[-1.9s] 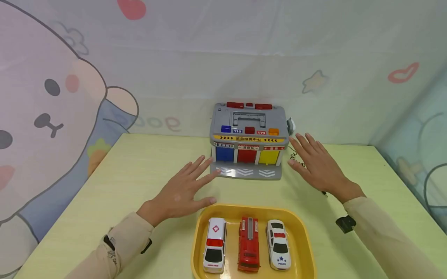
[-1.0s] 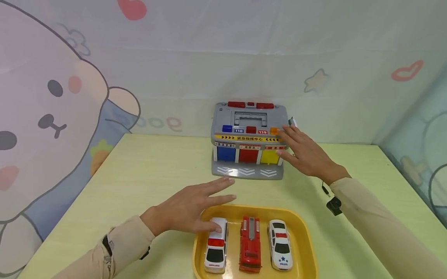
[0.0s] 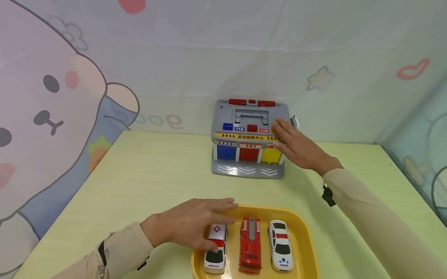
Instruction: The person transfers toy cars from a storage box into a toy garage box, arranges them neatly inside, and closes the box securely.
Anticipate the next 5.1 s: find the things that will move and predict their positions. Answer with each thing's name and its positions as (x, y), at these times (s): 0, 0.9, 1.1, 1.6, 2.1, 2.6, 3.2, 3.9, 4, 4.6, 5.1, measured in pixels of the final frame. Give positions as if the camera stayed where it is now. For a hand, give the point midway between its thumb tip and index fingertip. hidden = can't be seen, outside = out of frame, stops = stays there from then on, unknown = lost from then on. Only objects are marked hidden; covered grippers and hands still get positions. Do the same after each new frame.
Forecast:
left hand: (228, 230) (222, 242) (222, 244) (225, 247) (223, 250) (220, 248) (220, 243) (224, 243) stops

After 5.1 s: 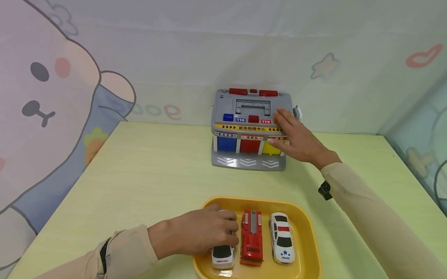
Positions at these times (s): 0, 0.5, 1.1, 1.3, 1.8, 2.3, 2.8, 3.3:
white toy ambulance: (223, 242) (224, 233) (228, 215) (228, 207) (230, 190) (227, 180) (227, 175) (228, 174)
left hand: (228, 241) (227, 233) (228, 214) (228, 206) (229, 189) (228, 180) (228, 175) (229, 174)

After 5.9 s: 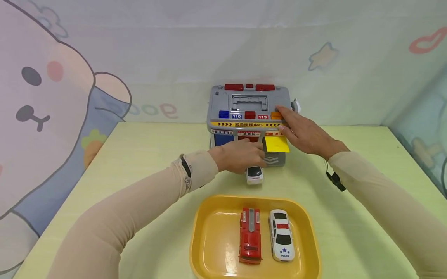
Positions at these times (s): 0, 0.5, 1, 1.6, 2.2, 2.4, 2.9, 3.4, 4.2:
white toy ambulance: (254, 169) (257, 170) (259, 172) (265, 172) (268, 171) (268, 172) (269, 171) (272, 170) (272, 167)
left hand: (253, 169) (256, 168) (258, 171) (264, 171) (266, 172) (266, 173) stops

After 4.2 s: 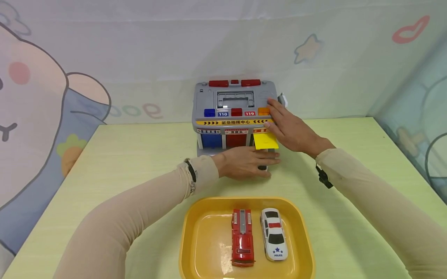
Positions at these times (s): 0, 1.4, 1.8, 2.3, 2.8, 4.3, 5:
left hand: (258, 173) (257, 170) (256, 164) (257, 163) unknown

